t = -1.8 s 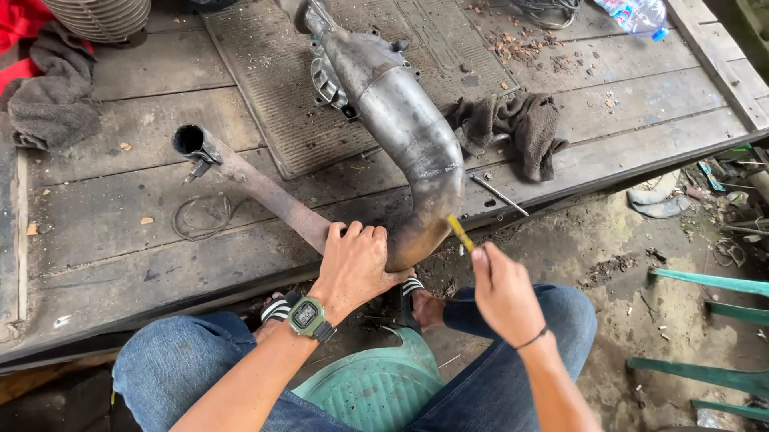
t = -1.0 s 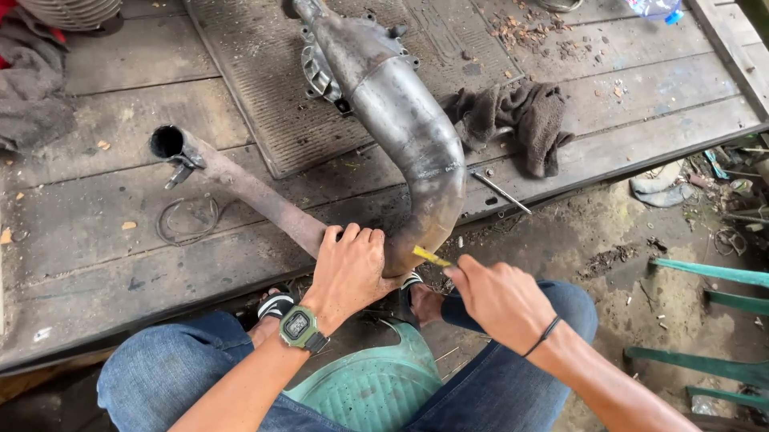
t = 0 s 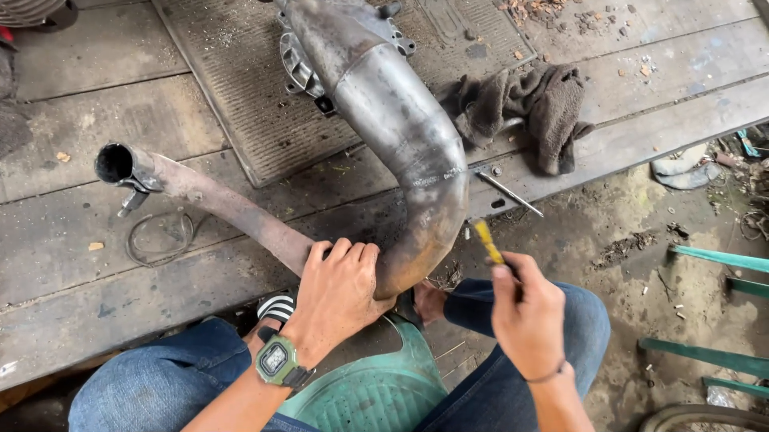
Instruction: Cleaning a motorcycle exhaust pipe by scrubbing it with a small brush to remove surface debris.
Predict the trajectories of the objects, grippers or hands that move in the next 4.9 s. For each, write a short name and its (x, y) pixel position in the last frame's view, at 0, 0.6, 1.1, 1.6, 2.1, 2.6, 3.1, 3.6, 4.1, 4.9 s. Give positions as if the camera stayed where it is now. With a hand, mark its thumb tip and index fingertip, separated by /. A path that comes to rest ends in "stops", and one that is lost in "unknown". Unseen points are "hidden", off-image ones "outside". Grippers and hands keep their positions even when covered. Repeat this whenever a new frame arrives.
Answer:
small yellow wire brush: (489, 244) (436, 272) (443, 266) (429, 252) (448, 270) (443, 254) (449, 252) (453, 255) (454, 256) (443, 267)
right hand: (499, 269)/(495, 262) (451, 302)/(451, 291) (457, 292)/(463, 290) (442, 279)/(450, 277) (459, 294)/(466, 293) (449, 290)/(460, 286) (460, 282)/(465, 274) (470, 283)/(476, 276) (468, 283)/(474, 276) (454, 295)/(460, 292)

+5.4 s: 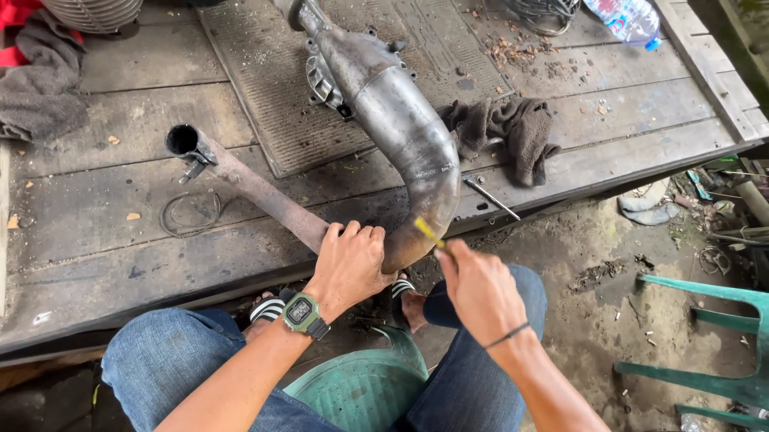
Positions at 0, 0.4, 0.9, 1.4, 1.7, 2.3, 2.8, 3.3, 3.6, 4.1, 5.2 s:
small yellow wire brush: (431, 234) (439, 237) (430, 226) (444, 212) (442, 216) (437, 228) (437, 249) (436, 257) (430, 253) (422, 258) (416, 259)
right hand: (437, 263)/(441, 264) (441, 265)/(452, 266) (433, 257)/(440, 260) (458, 233)/(462, 237) (454, 241)/(457, 240) (447, 253)/(449, 251) (443, 271)/(443, 271) (440, 276)/(440, 276) (429, 272)/(417, 278) (422, 275)/(402, 295) (413, 276)/(396, 298)

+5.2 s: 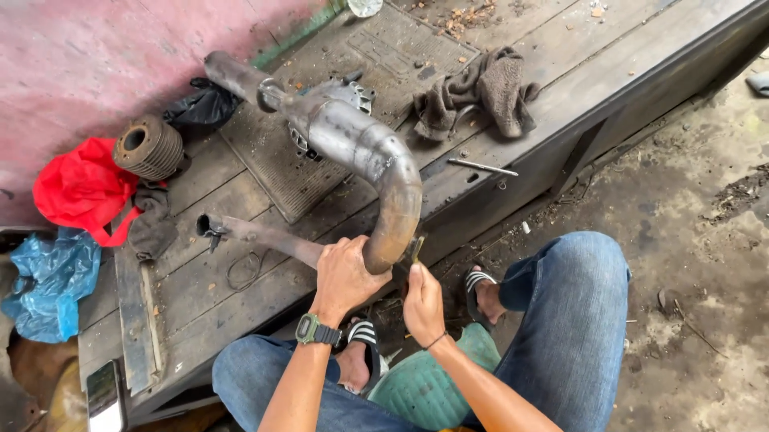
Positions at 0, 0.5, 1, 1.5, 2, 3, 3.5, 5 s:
small yellow wire brush: (416, 251) (413, 252) (418, 244) (429, 234) (429, 233) (421, 244) (424, 230) (417, 254)
right hand: (417, 267)/(408, 292) (418, 265)/(411, 293) (422, 259)/(414, 283) (427, 252)/(421, 274) (429, 248)/(425, 271) (423, 259)/(409, 287) (430, 245)/(419, 270) (419, 270)/(411, 292)

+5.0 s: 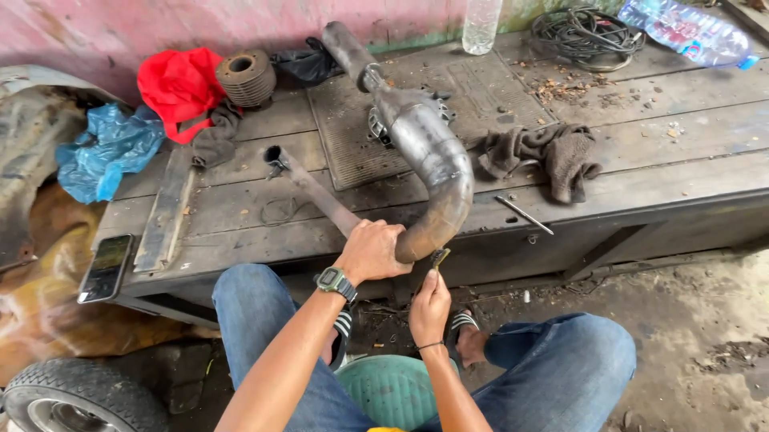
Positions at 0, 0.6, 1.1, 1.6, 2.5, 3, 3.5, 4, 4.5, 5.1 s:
small yellow wire brush: (439, 260) (443, 257) (419, 268) (425, 267) (430, 260) (420, 262) (431, 260) (428, 254) (432, 258) (442, 252)
right hand: (435, 275)/(418, 292) (438, 271)/(427, 287) (416, 279)/(413, 288) (421, 278)/(410, 292) (428, 270)/(411, 286) (414, 272)/(417, 275) (428, 273)/(421, 293) (428, 265)/(424, 290) (430, 269)/(422, 294) (439, 263)/(430, 290)

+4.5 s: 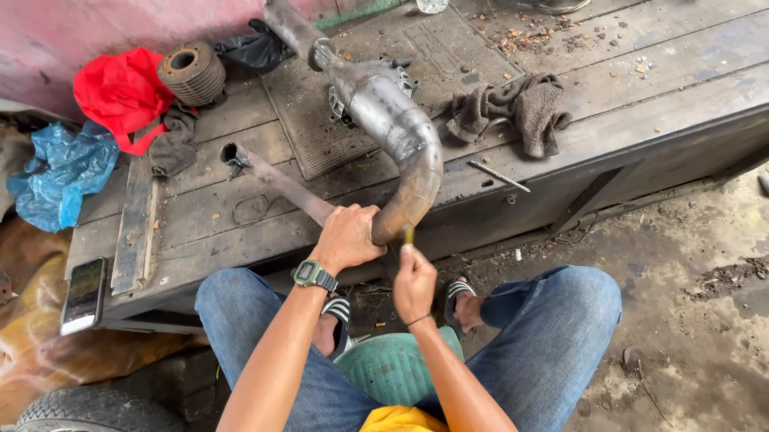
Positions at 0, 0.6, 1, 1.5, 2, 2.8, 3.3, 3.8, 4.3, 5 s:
curved metal motorcycle exhaust pipe: (395, 120) (395, 119) (395, 121) (395, 115) (392, 115) (392, 115) (386, 113) (392, 115) (382, 103) (351, 91)
small yellow wire brush: (408, 238) (418, 229) (462, 217) (470, 221) (479, 221) (470, 222) (431, 214) (440, 204) (465, 180) (438, 122)
left hand: (387, 250)/(377, 220) (389, 253)/(377, 218) (398, 247)/(379, 214) (404, 233)/(379, 188) (419, 251)/(439, 222) (362, 262)/(364, 251) (233, 150)/(215, 148) (251, 158)/(242, 154) (253, 189)/(235, 184) (260, 191)/(244, 195)
right hand: (408, 248)/(404, 275) (416, 241)/(411, 270) (458, 228)/(443, 255) (469, 229)/(452, 256) (475, 228)/(456, 254) (462, 229)/(448, 253) (387, 220)/(415, 225) (392, 207)/(433, 190) (424, 190)/(447, 167) (409, 139)/(423, 114)

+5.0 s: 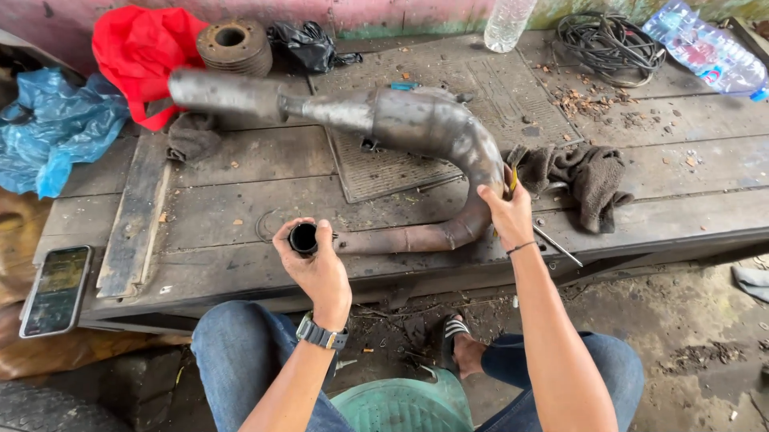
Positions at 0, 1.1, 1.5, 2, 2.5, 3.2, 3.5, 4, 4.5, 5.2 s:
curved metal motorcycle exhaust pipe: (433, 126) (442, 121) (441, 121) (438, 117) (438, 114) (442, 115) stops
small yellow wire brush: (513, 178) (547, 163) (562, 160) (505, 245) (488, 236) (422, 262) (424, 260) (429, 253) (432, 245) (441, 241)
left hand: (323, 222)/(305, 224) (371, 257)/(369, 254) (382, 267)/(382, 262) (420, 278)/(396, 251) (410, 271)/(399, 265) (379, 253)/(394, 261) (379, 251)/(393, 259) (377, 252)/(395, 260) (376, 253)/(394, 262) (379, 257)/(394, 239)
right hand: (478, 189)/(496, 164) (512, 175)/(523, 166) (530, 167)/(538, 167) (503, 267)/(505, 265) (493, 269)/(490, 244) (429, 300)/(422, 269) (433, 297)/(424, 267) (442, 292)/(430, 261) (447, 283)/(433, 269) (458, 283)/(446, 257)

